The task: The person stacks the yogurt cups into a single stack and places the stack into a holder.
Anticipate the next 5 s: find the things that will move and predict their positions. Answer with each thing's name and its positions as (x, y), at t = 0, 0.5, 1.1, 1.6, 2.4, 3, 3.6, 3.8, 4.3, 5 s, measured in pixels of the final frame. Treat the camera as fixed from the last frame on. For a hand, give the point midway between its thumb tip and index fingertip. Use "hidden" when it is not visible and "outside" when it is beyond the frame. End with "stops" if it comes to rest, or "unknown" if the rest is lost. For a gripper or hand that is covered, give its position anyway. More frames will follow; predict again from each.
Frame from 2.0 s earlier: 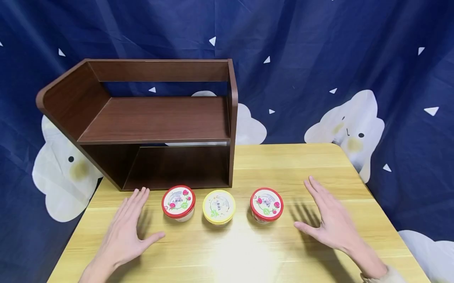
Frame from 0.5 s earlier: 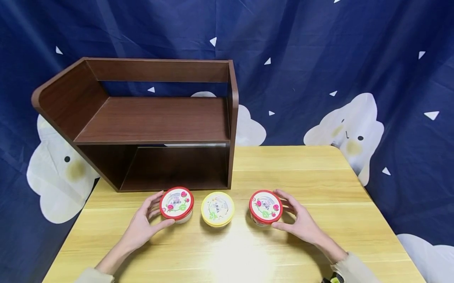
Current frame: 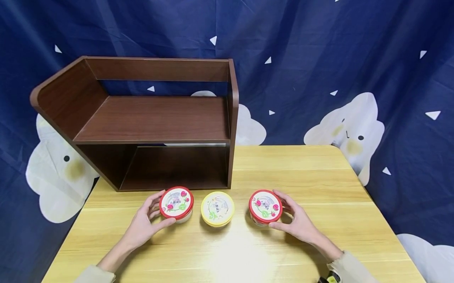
red-lidded yogurt cup: (177, 205) (177, 205) (177, 205) (178, 205) (178, 205) (176, 208) (177, 211) (177, 212) (177, 214) (179, 215)
red-lidded yogurt cup: (265, 208) (264, 208) (262, 202) (245, 194) (209, 189) (189, 189) (178, 189) (175, 190) (171, 193) (172, 194)
right hand: (271, 209) (270, 209) (268, 203) (252, 195) (215, 189) (194, 188) (183, 187) (181, 187) (178, 189) (187, 192)

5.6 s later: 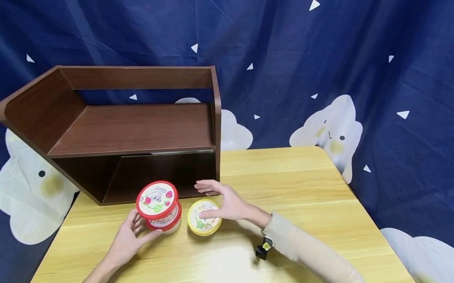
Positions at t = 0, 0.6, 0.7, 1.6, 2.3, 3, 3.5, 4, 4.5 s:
yellow-lidded yogurt cup: (204, 217) (204, 217) (204, 217) (203, 217) (204, 216) (207, 214) (207, 209) (207, 197) (202, 190)
right hand: (196, 200) (210, 205) (211, 207) (210, 217) (207, 218) (210, 215) (213, 209) (214, 196) (210, 189)

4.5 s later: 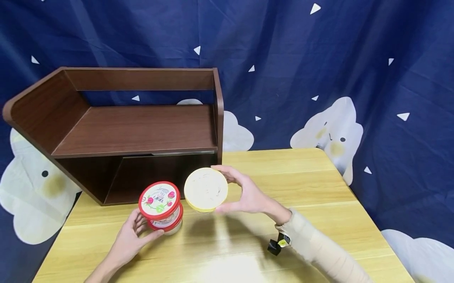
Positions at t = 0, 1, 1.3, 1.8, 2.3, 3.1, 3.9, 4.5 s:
yellow-lidded yogurt cup: (206, 189) (182, 177) (170, 179) (160, 180) (153, 186) stops
right hand: (212, 189) (190, 175) (178, 178) (168, 178) (162, 182) stops

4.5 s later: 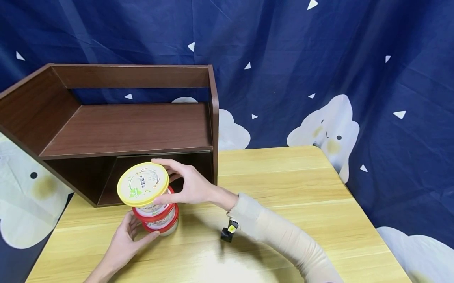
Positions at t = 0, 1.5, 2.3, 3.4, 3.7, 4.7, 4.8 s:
red-lidded yogurt cup: (164, 228) (163, 227) (163, 228) (163, 226) (163, 226) (154, 220) (152, 219)
red-lidded yogurt cup: (156, 218) (156, 218) (156, 218) (157, 215) (157, 216) (146, 206) (143, 205)
yellow-lidded yogurt cup: (145, 188) (145, 188) (145, 188) (144, 187) (145, 187) (132, 171) (129, 168)
left hand: (148, 222) (150, 222) (149, 222) (153, 219) (153, 219) (142, 212) (140, 211)
right hand: (152, 182) (218, 169) (215, 162) stops

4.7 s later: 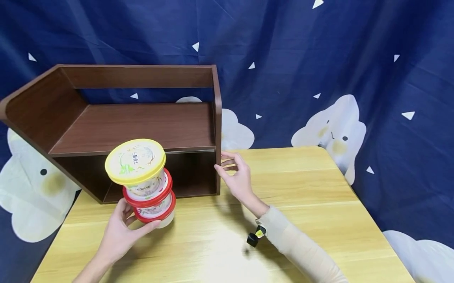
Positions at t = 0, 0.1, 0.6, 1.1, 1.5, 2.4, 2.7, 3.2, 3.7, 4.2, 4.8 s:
red-lidded yogurt cup: (158, 218) (156, 217) (147, 207) (138, 190) (132, 171) (137, 145) (135, 141) (137, 136) (140, 129) (143, 124) (142, 123)
red-lidded yogurt cup: (151, 203) (148, 201) (138, 187) (126, 164) (117, 141) (124, 111) (121, 106) (123, 101) (127, 94) (130, 89) (130, 88)
yellow-lidded yogurt cup: (138, 169) (135, 166) (122, 148) (101, 116) (89, 82) (101, 54) (96, 51) (99, 48) (106, 43) (111, 39) (111, 38)
left hand: (146, 210) (144, 208) (135, 199) (125, 180) (116, 160) (120, 133) (118, 127) (121, 123) (124, 116) (126, 109) (127, 108)

